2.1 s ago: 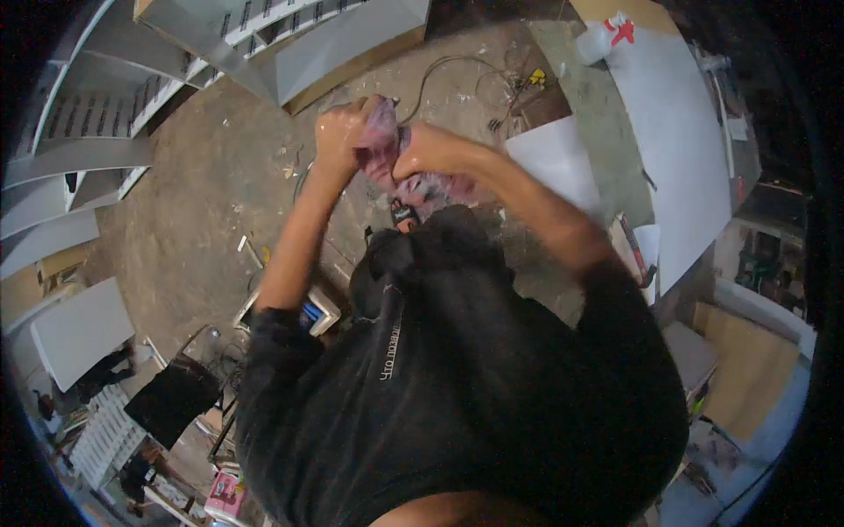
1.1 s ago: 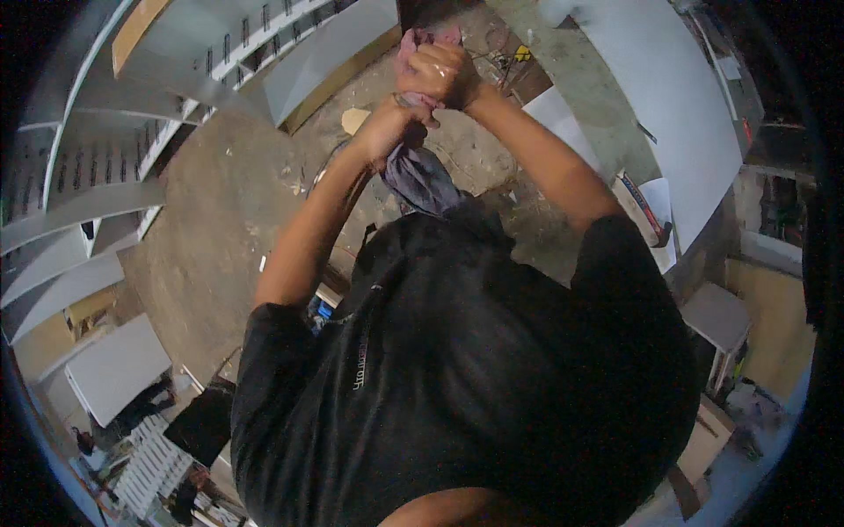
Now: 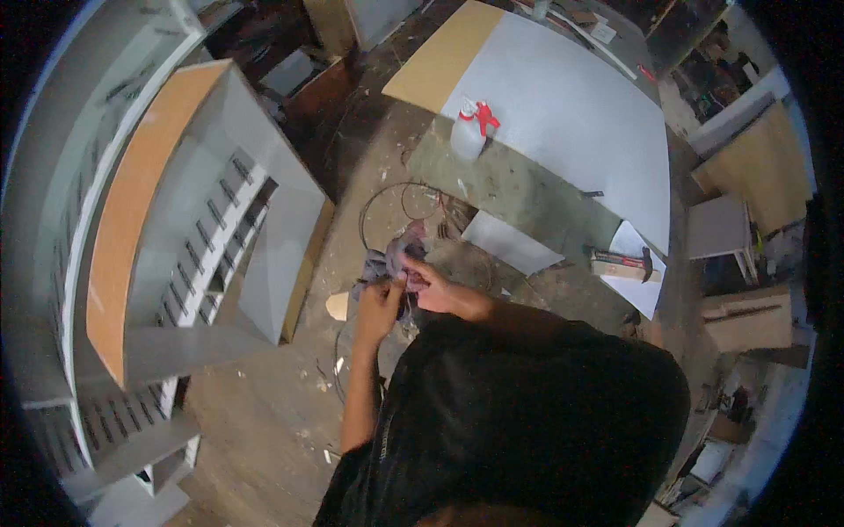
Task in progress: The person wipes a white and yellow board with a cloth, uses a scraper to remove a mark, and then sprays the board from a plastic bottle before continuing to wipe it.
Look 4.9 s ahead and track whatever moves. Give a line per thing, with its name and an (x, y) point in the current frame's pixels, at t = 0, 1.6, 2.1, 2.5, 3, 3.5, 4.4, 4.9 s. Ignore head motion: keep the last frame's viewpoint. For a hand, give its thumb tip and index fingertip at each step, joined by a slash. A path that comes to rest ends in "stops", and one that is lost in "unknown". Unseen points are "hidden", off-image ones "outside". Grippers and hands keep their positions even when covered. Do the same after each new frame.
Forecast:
pink and grey cloth: (393, 263) (499, 82) (489, 69) (512, 122) (502, 44) (549, 130) (517, 163) (525, 40)
left hand: (400, 278)/(393, 298) (400, 58)/(404, 65) (433, 45)/(430, 44) (422, 51)/(422, 61) (438, 36)/(435, 47) (455, 8)/(453, 17) (486, 22)/(493, 16) (489, 21)/(494, 15)
right hand: (407, 259)/(394, 266) (488, 74)/(513, 77) (473, 66)/(483, 61) (513, 118)/(535, 129) (489, 41)/(503, 39) (545, 125)/(559, 132) (520, 158)/(523, 172) (516, 31)/(525, 32)

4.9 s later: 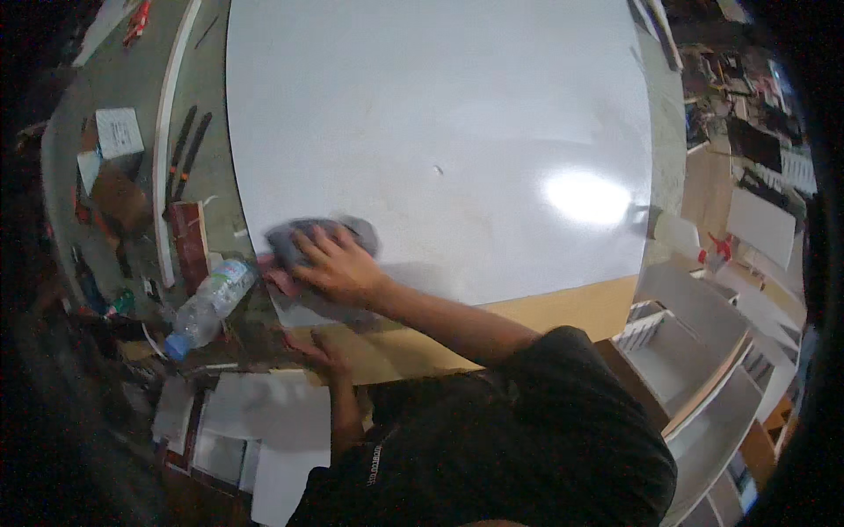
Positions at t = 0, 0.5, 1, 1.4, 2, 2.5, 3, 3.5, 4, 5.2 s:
pink and grey cloth: (314, 250) (528, 28) (334, 266) (513, 250) (450, 293) (519, 210) (458, 199) (567, 254) (569, 278) (579, 254)
clear plastic bottle with blue cap: (211, 307) (211, 307) (211, 307) (211, 307) (211, 307) (211, 307) (211, 307) (218, 266) (332, 254) (352, 322)
left hand: (314, 328)/(281, 330) (322, 327)/(289, 328) (306, 318)/(275, 321) (297, 311)/(269, 316) (402, 303)/(388, 272) (407, 325)/(393, 296) (429, 289)/(420, 264) (254, 241)/(203, 251) (288, 253)/(295, 217) (345, 317)/(319, 295)
right hand: (313, 280)/(294, 264) (494, 31)/(510, 13) (329, 294)/(317, 279) (518, 255)/(521, 243) (445, 303)/(443, 285) (501, 202)/(527, 178) (451, 199)/(462, 173) (568, 261)/(582, 252) (565, 286)/(582, 276) (571, 261)/(597, 251)

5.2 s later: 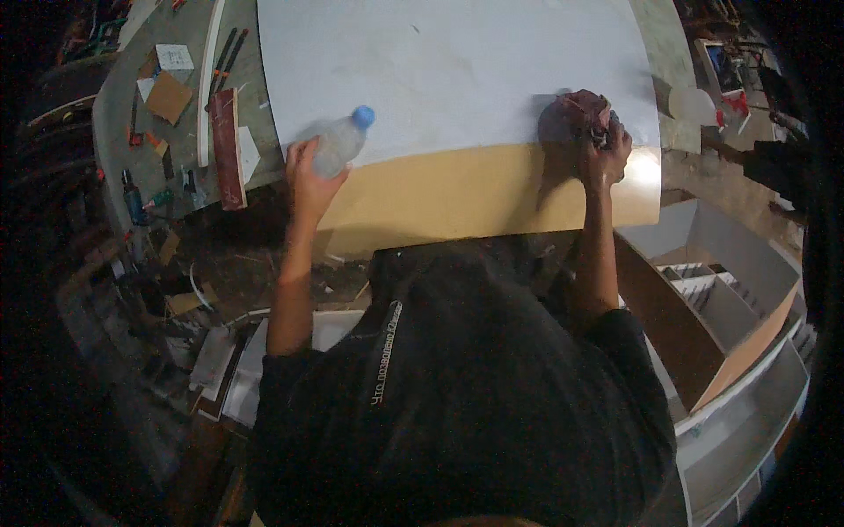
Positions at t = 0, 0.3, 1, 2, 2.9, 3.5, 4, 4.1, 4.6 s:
pink and grey cloth: (588, 119) (521, 74) (409, 92) (451, 50) (414, 139) (369, 141) (389, 74) (395, 111) (367, 73)
clear plastic bottle with blue cap: (339, 142) (245, 148) (211, 115) (211, 119) (210, 125) (218, 125) stops
left hand: (345, 167)/(320, 138) (275, 135)/(240, 140) (254, 100)/(215, 112) (258, 101)/(218, 112) (254, 107)/(217, 120) (258, 110)/(225, 120) (265, 105)/(240, 109) stops
right hand: (581, 126)/(607, 116) (513, 73)/(517, 49) (399, 97)/(399, 80) (435, 38)/(445, 23) (410, 138)/(412, 125) (359, 151)/(356, 141) (381, 80)/(376, 65) (390, 127)/(380, 116) (355, 83)/(352, 70)

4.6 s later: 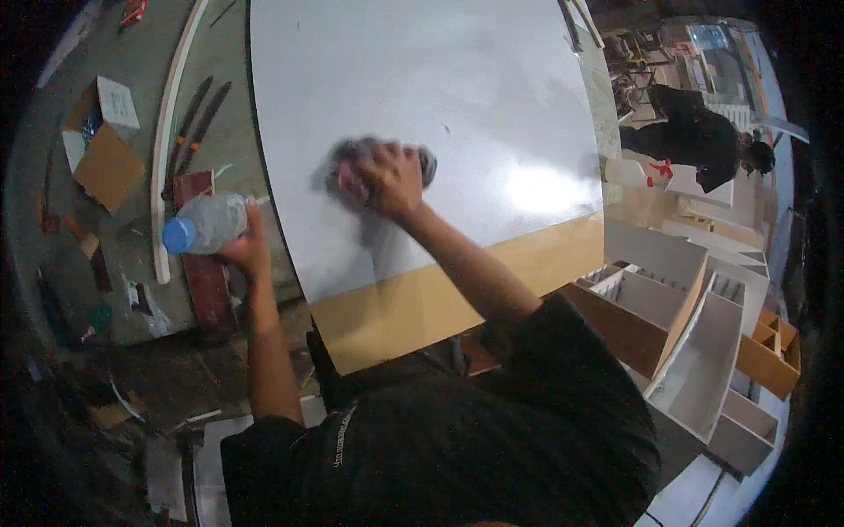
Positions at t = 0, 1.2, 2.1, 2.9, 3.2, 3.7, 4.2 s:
pink and grey cloth: (377, 169) (325, 141) (465, 118) (459, 154) (549, 209) (501, 218) (510, 185)
clear plastic bottle with blue cap: (207, 224) (189, 229) (166, 246) (149, 252) (138, 268) (145, 251) (127, 255)
left hand: (249, 204)/(213, 208) (238, 205)/(190, 217) (214, 218)/(181, 224) (195, 229)/(176, 230) (184, 240)/(161, 248) (194, 215)/(156, 244) (173, 229)/(144, 243)
right hand: (362, 179)/(359, 162) (318, 153)/(309, 139) (448, 115)/(452, 103) (443, 156)/(441, 144) (544, 209)/(548, 198) (491, 235)/(495, 218) (506, 195)/(509, 179)

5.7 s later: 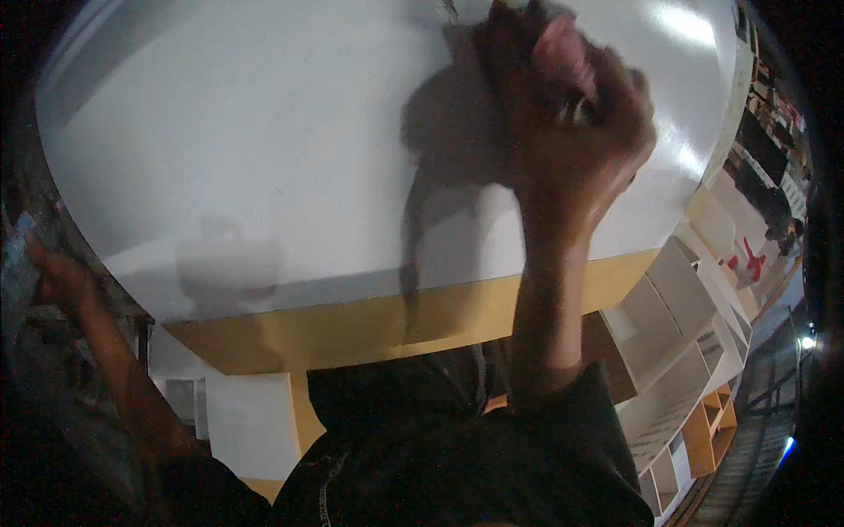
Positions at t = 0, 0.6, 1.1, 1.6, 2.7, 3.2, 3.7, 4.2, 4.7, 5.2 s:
pink and grey cloth: (554, 63) (600, 11) (458, 199) (474, 176) (458, 173) (458, 194) (455, 222) (440, 220) (424, 197) (385, 206)
left hand: (41, 232)/(35, 240) (36, 203)/(19, 212) unknown
right hand: (518, 64)/(563, 58) outside (385, 252)/(465, 206) (422, 250)/(483, 247) (401, 237)/(424, 237) (397, 257)/(422, 262) (401, 272)/(424, 259) (388, 277)/(415, 280) (368, 279)/(399, 279) (671, 135)/(685, 144)

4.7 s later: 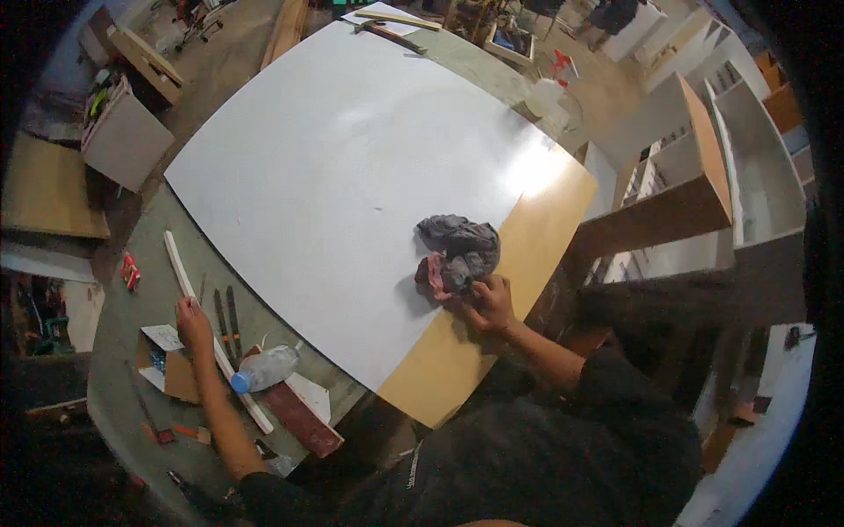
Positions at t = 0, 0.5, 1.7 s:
pink and grey cloth: (456, 256) (449, 274) (489, 281)
small thin blade strip: (187, 302) (224, 314) hidden
left hand: (193, 297)/(189, 298) (236, 488)/(232, 477) (509, 260)/(485, 263)
right hand: (471, 303)/(476, 284) (476, 124)/(485, 114) (420, 43)/(423, 45)

